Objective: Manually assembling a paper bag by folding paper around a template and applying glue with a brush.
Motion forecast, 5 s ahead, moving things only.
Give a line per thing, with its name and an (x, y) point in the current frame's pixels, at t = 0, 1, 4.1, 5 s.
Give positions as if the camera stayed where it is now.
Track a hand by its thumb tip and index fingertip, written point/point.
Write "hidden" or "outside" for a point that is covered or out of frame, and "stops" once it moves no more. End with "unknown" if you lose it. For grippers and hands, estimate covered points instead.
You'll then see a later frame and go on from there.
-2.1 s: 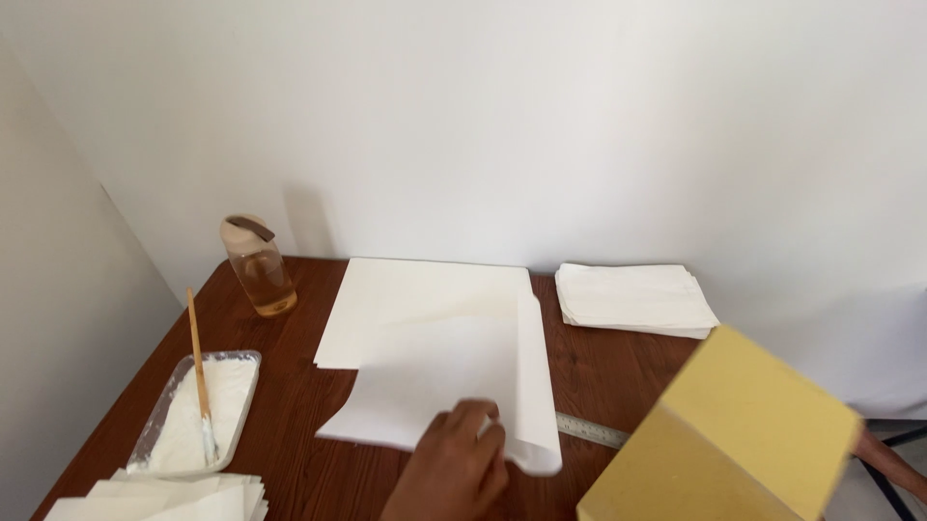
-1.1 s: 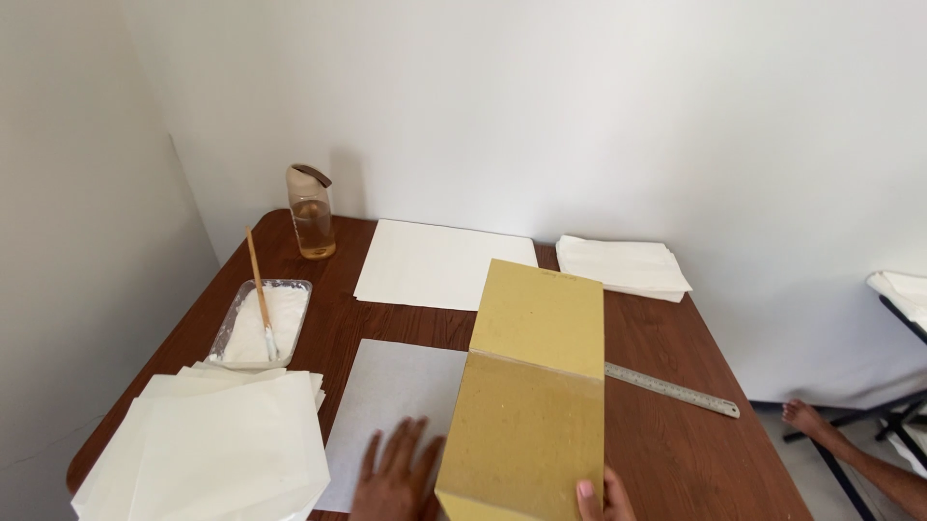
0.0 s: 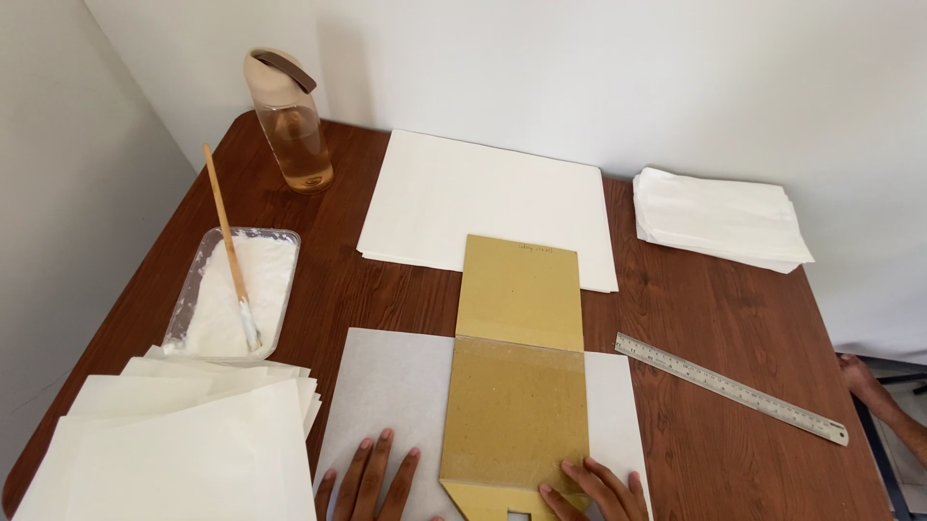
white paper sheet: (420, 420) (420, 420) (510, 440) (522, 472)
yellow cardboard template: (519, 376) (510, 345) stops
left hand: (444, 517)/(413, 448) (414, 498)/(412, 445) (559, 515)/(553, 465) (509, 459)/(525, 404)
right hand: (550, 498)/(545, 486) (554, 501)/(546, 486) (562, 515)/(542, 501) outside/(551, 503)

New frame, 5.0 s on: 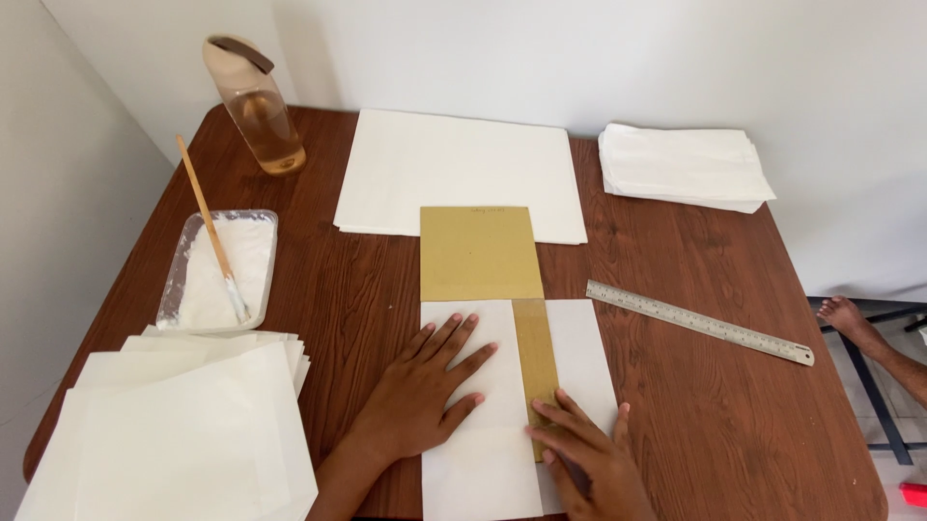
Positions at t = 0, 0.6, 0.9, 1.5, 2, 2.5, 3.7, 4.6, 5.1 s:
wooden glue brush: (211, 232) (211, 232) (211, 232) (211, 232) (211, 232) (211, 232) (211, 232) (229, 179) (616, 255)
left hand: (482, 394)/(494, 345) (477, 405)/(482, 339) (479, 403)/(482, 338) (496, 391)/(493, 322) (495, 403)/(485, 316) (500, 396)/(482, 311) unknown
right hand: (551, 457)/(527, 432) outside/(397, 466) outside/(401, 516) (522, 379)/(512, 350) (511, 379)/(501, 329) (511, 385)/(502, 339) (180, 224)/(211, 231) (179, 169)/(204, 175) (636, 222)/(610, 245)

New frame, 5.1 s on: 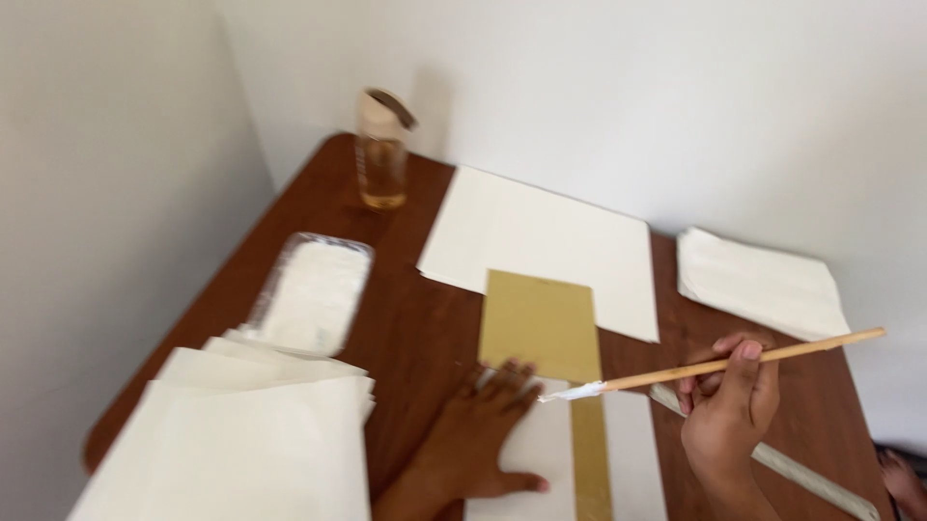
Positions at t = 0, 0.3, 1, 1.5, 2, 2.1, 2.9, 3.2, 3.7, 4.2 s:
wooden glue brush: (713, 366) (745, 468) outside (706, 508) (723, 420) (693, 394) (676, 475) (653, 503) (677, 378) (685, 477)
left hand: (547, 490)/(541, 384) (556, 496)/(554, 376) (557, 498)/(551, 378) (558, 500)/(550, 376) (556, 519)/(548, 375) (555, 519)/(549, 374) (558, 518)/(551, 374) (557, 520)/(550, 372) outside/(552, 371) (557, 520)/(549, 373)
right hand: (754, 345)/(716, 358) (773, 475)/(738, 460) (717, 519)/(692, 508) (689, 493)/(677, 478) (716, 395)/(694, 425) (683, 371)/(673, 401) (653, 448)/(653, 447) (634, 472)/(642, 478) (668, 359)/(661, 387) (660, 451)/(653, 448)

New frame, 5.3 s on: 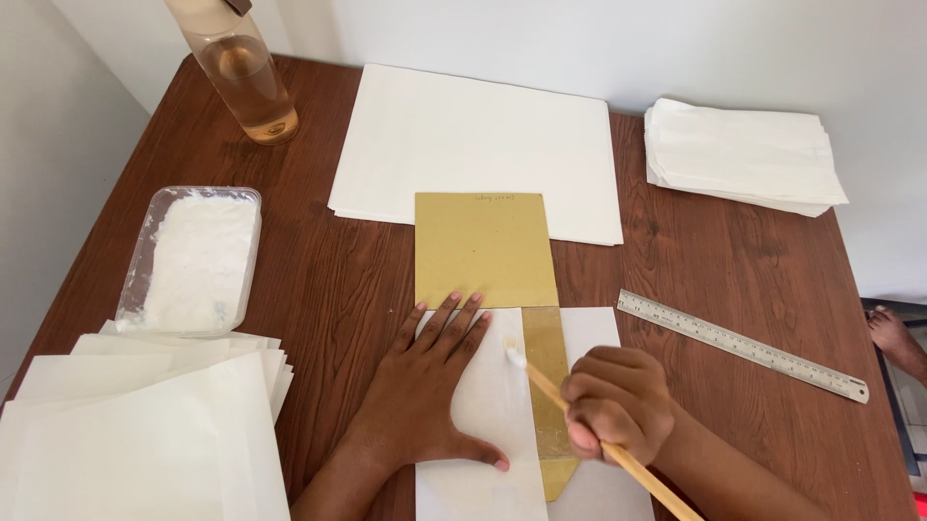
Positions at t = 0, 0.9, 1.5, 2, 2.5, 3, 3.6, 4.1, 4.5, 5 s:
wooden glue brush: (616, 452) (625, 450) (602, 351) (616, 427) (598, 353) (654, 429) (622, 354) (625, 396) (599, 355) (648, 342)
left hand: (510, 473)/(488, 314) (508, 475)/(489, 313) (505, 479)/(488, 311) (507, 476)/(491, 312) (505, 476)/(489, 311) (507, 474)/(490, 311) (506, 473)/(492, 312) (506, 474)/(490, 312) (505, 476)/(489, 315) (502, 471)/(482, 362)
right hand: (580, 426)/(588, 419) (602, 436)/(600, 421) (575, 343)/(577, 380) (596, 430)/(604, 407) (578, 349)/(569, 383) (616, 408)/(608, 396) (627, 336)/(602, 372) (604, 398)/(587, 378) (581, 362)/(571, 383) (612, 363)/(595, 386)

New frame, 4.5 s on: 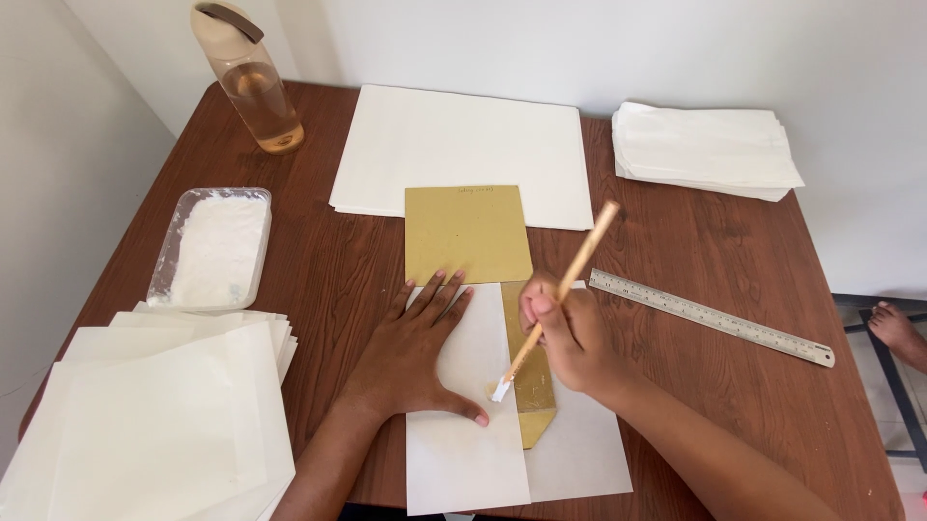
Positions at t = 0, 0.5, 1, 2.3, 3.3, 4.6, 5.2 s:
wooden glue brush: (553, 301) (599, 293) (580, 292) (627, 394) (630, 363) (622, 351) (634, 377)
left hand: (487, 429)/(471, 287) (487, 429)/(463, 325) (491, 428)/(463, 320) (492, 430)/(453, 314) stops
right hand: (536, 303)/(534, 330) (568, 311)/(558, 337) (558, 303)/(550, 327) (565, 368)/(555, 365) (575, 353)/(557, 352) (556, 362)/(554, 378) (567, 368)/(557, 374)

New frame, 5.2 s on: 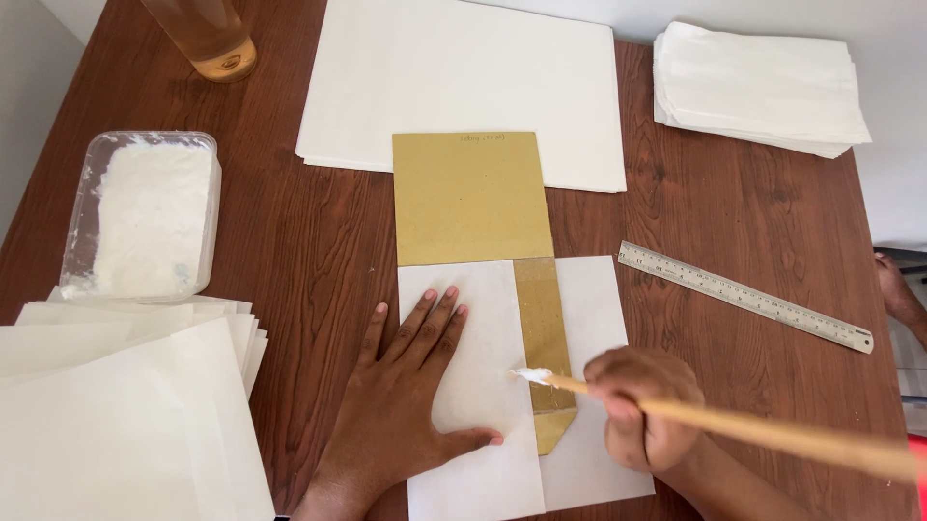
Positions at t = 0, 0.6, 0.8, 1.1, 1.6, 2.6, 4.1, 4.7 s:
yellow cardboard template: (474, 232) (459, 221) stops
wooden glue brush: (702, 417) (581, 397) (610, 332) (686, 468) (642, 481) (602, 324) (687, 283) (541, 238)
left hand: (501, 434)/(461, 306) (494, 421)/(453, 296) (494, 422)/(452, 296) (493, 423)/(451, 295) (493, 421)/(449, 295) (494, 423)/(452, 296) (495, 446)/(457, 330) (443, 388)/(453, 328)
right hand: (615, 401)/(594, 396) (561, 438)/(560, 454) (581, 365)/(567, 397) (635, 448)/(611, 440) (577, 497)/(577, 489) (581, 346)/(567, 379) (714, 251)/(684, 283) (528, 267)/(519, 242)

